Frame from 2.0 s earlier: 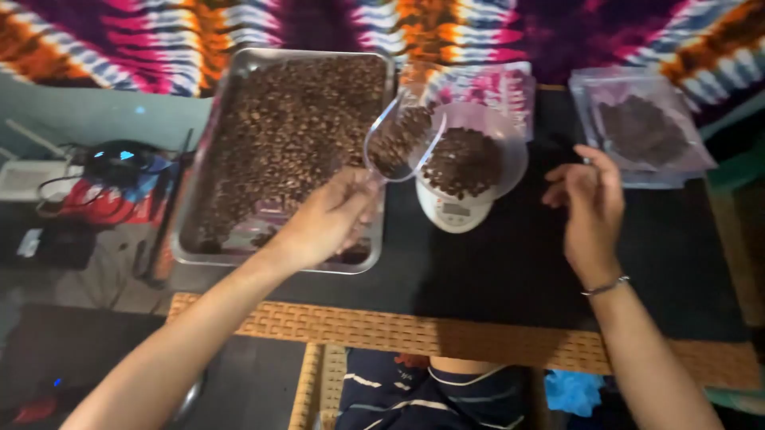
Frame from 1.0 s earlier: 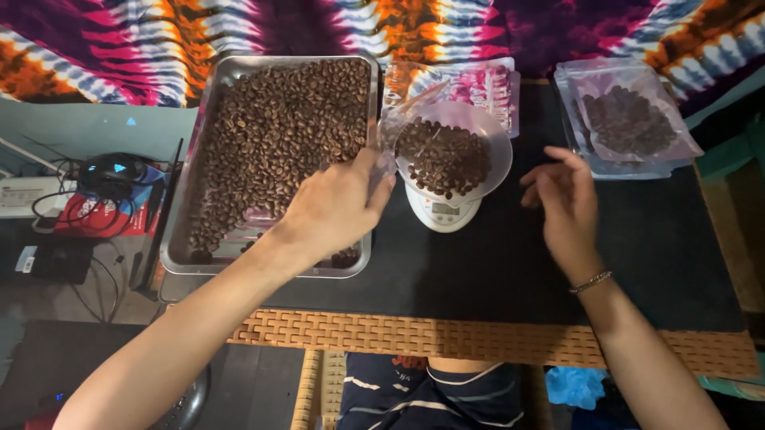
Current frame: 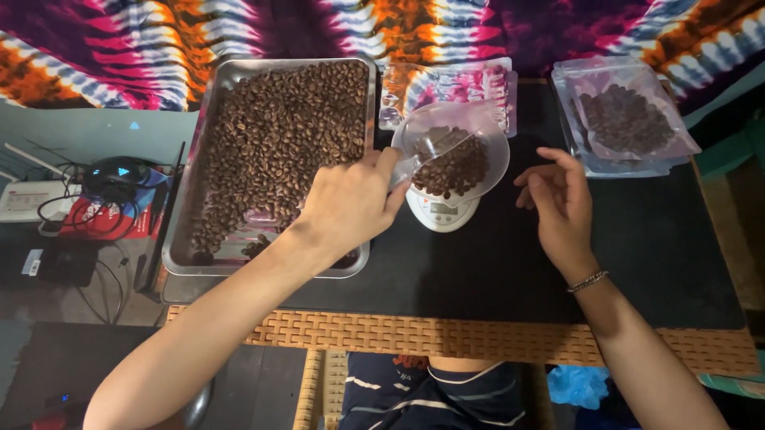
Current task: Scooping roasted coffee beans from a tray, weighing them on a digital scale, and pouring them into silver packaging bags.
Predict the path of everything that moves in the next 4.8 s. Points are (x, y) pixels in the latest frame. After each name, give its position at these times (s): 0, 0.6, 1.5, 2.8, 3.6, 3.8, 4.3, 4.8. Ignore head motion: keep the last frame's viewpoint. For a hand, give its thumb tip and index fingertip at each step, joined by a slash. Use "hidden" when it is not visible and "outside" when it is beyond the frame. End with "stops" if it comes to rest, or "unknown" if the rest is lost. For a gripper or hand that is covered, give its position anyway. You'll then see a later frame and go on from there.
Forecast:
clear plastic scoop: (430, 148) (315, 129) (306, 158) (306, 187) (296, 191) stops
left hand: (403, 187)/(394, 160) (312, 170)/(294, 185) (290, 193)/(274, 219) (296, 201)/(305, 186) (448, 175)/(458, 150) (444, 177)/(439, 147) (443, 160)/(442, 164) (451, 137)/(453, 135)
right hand: (535, 178)/(538, 150) (533, 174)/(537, 151) (450, 175)/(440, 169) (575, 176)/(504, 169) (587, 143)/(539, 140) (585, 144)/(533, 148) (582, 143)/(527, 150) (580, 144)/(527, 150)

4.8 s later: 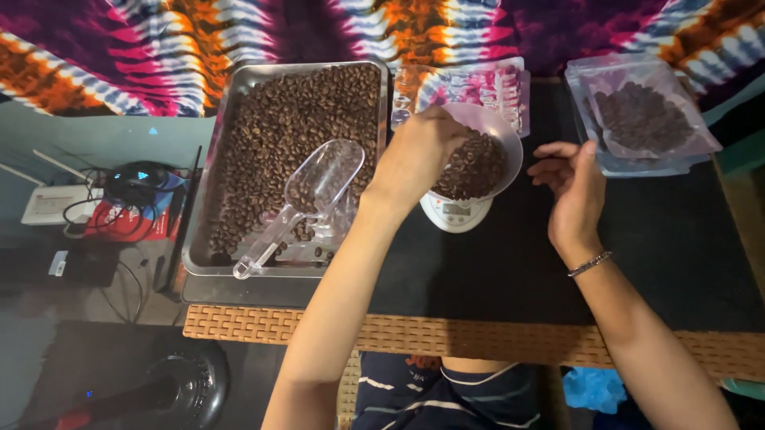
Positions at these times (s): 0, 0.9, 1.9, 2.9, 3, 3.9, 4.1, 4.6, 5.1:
left hand: (463, 139)/(465, 137) (298, 117)/(316, 107) (401, 150)/(388, 142) (324, 145)/(325, 82) (306, 127)/(304, 80) (349, 124)/(352, 120) (333, 108)/(317, 120) (352, 137)/(360, 115) (350, 119)/(358, 112)
right hand: (595, 145)/(540, 151) (587, 147)/(536, 155) (459, 177)/(461, 162) (358, 143)/(356, 131) (340, 138)/(338, 125) (518, 120)/(517, 113) (561, 125)/(549, 118) (557, 131)/(547, 123) (551, 134)/(545, 124)

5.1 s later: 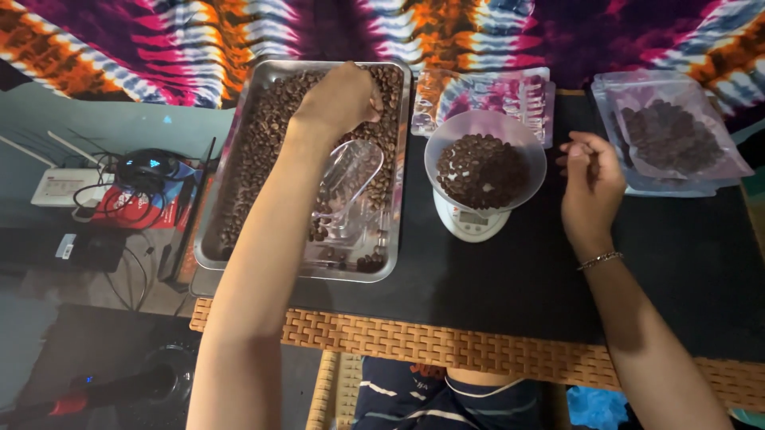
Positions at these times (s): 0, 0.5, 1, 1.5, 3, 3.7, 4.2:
silver zip pouch: (488, 96) (488, 96) (488, 96) (488, 96) (488, 96) (491, 97) (584, 64)
left hand: (371, 119)/(379, 113) (482, 154)/(496, 145) (462, 125)/(468, 113) (410, 133)/(413, 132) (406, 140)/(420, 112) (425, 140)/(420, 136) (431, 149)/(427, 137)
right hand: (578, 147)/(572, 137) (572, 149)/(568, 137) (511, 183)/(487, 179) (625, 146)/(561, 125) (611, 148)/(566, 136) (523, 127)/(541, 125) (619, 108)/(626, 112)

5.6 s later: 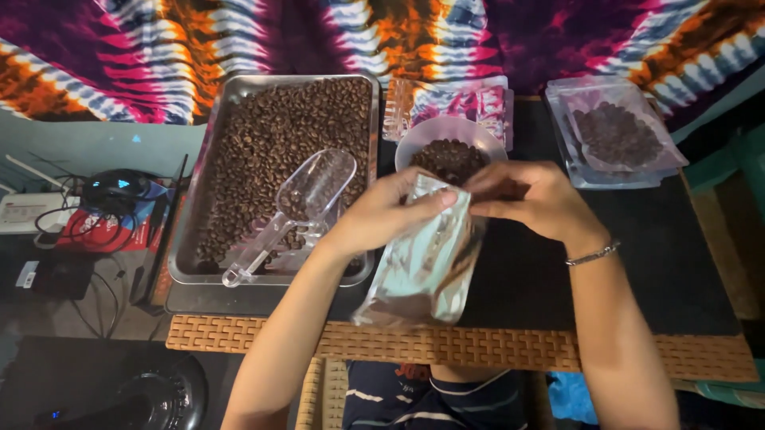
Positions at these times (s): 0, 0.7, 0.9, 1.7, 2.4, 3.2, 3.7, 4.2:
silver zip pouch: (423, 251) (449, 291) (474, 279) (468, 230) (429, 222) (429, 231) (428, 243) (433, 267)
left hand: (455, 198)/(450, 187) (444, 182)/(465, 218) (491, 232)/(497, 251) (450, 194)/(457, 194) (430, 192)/(423, 193) (442, 195)/(419, 201) (453, 208)/(456, 210) (439, 191)/(457, 175)
right hand: (466, 214)/(468, 188) (490, 257)/(470, 215) (519, 252)/(525, 231) (536, 160)/(505, 154) (470, 183)/(475, 158) (477, 197)/(478, 182) (473, 212)/(465, 198) (460, 196)/(515, 214)

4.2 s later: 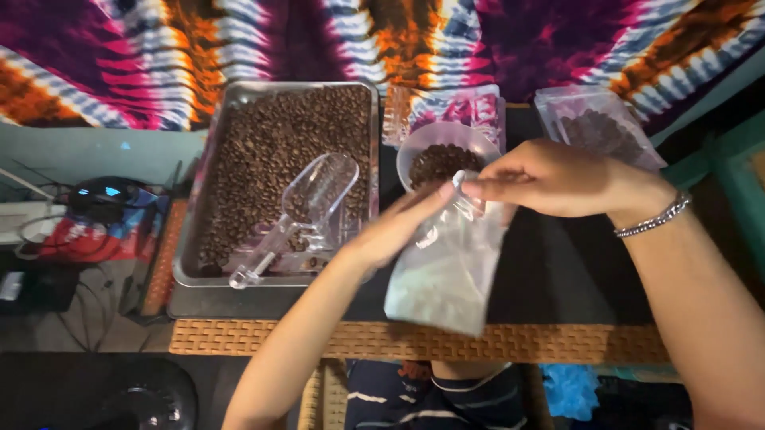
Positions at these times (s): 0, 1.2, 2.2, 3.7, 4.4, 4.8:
translucent plastic bowl: (448, 165) (449, 166) (469, 82) (476, 86) stops
silver zip pouch: (448, 257) (464, 280) (462, 231) stops
left hand: (449, 187)/(459, 175) (450, 199)/(515, 221) (422, 149)/(507, 159) (420, 157)/(509, 163) stops
right hand: (468, 193)/(519, 209) (491, 159)/(482, 153) (527, 75)/(520, 62) (542, 89)/(554, 50) (552, 91)/(555, 56) (555, 89)/(557, 56)

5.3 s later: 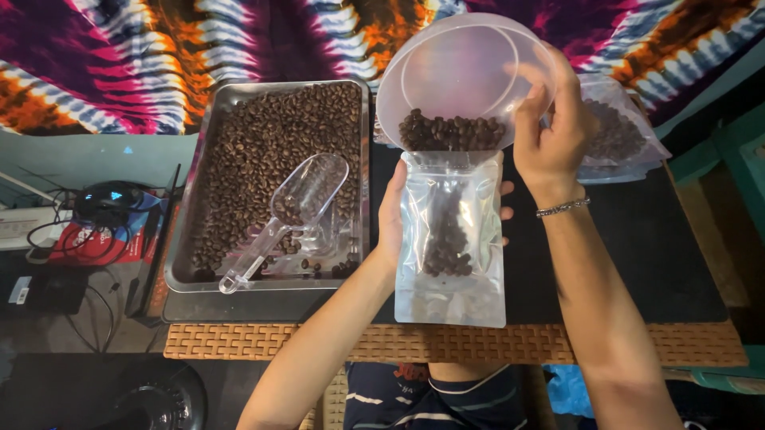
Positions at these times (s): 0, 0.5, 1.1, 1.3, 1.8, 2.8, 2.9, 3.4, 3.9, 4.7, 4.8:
translucent plastic bowl: (465, 88) (461, 87) (467, 90) (473, 91) (471, 97) (475, 88) (462, 118) (451, 164) stops
silver zip pouch: (451, 239) (449, 235) (451, 236) (450, 235) (450, 237) (438, 230) (408, 211) (384, 195) (411, 208) (397, 201) (394, 200)
left hand: (402, 162)/(497, 165) (397, 161)/(492, 159) (398, 160)/(492, 160) (399, 162)/(494, 165) (399, 163)/(494, 162) (374, 156)/(483, 151) (352, 146)/(453, 133) (310, 125)/(365, 105) (343, 143)/(398, 132) (323, 142)/(381, 130) (322, 139)/(379, 127)
right hand: (542, 85)/(541, 51) (541, 85)/(541, 51) (549, 85)/(549, 50) (557, 86)/(558, 50) (557, 92)/(563, 63) (524, 98)/(513, 71) (500, 107)/(497, 103) (462, 156)/(455, 141) (469, 153)/(459, 143) (476, 148)/(472, 140) (475, 148)/(473, 139)

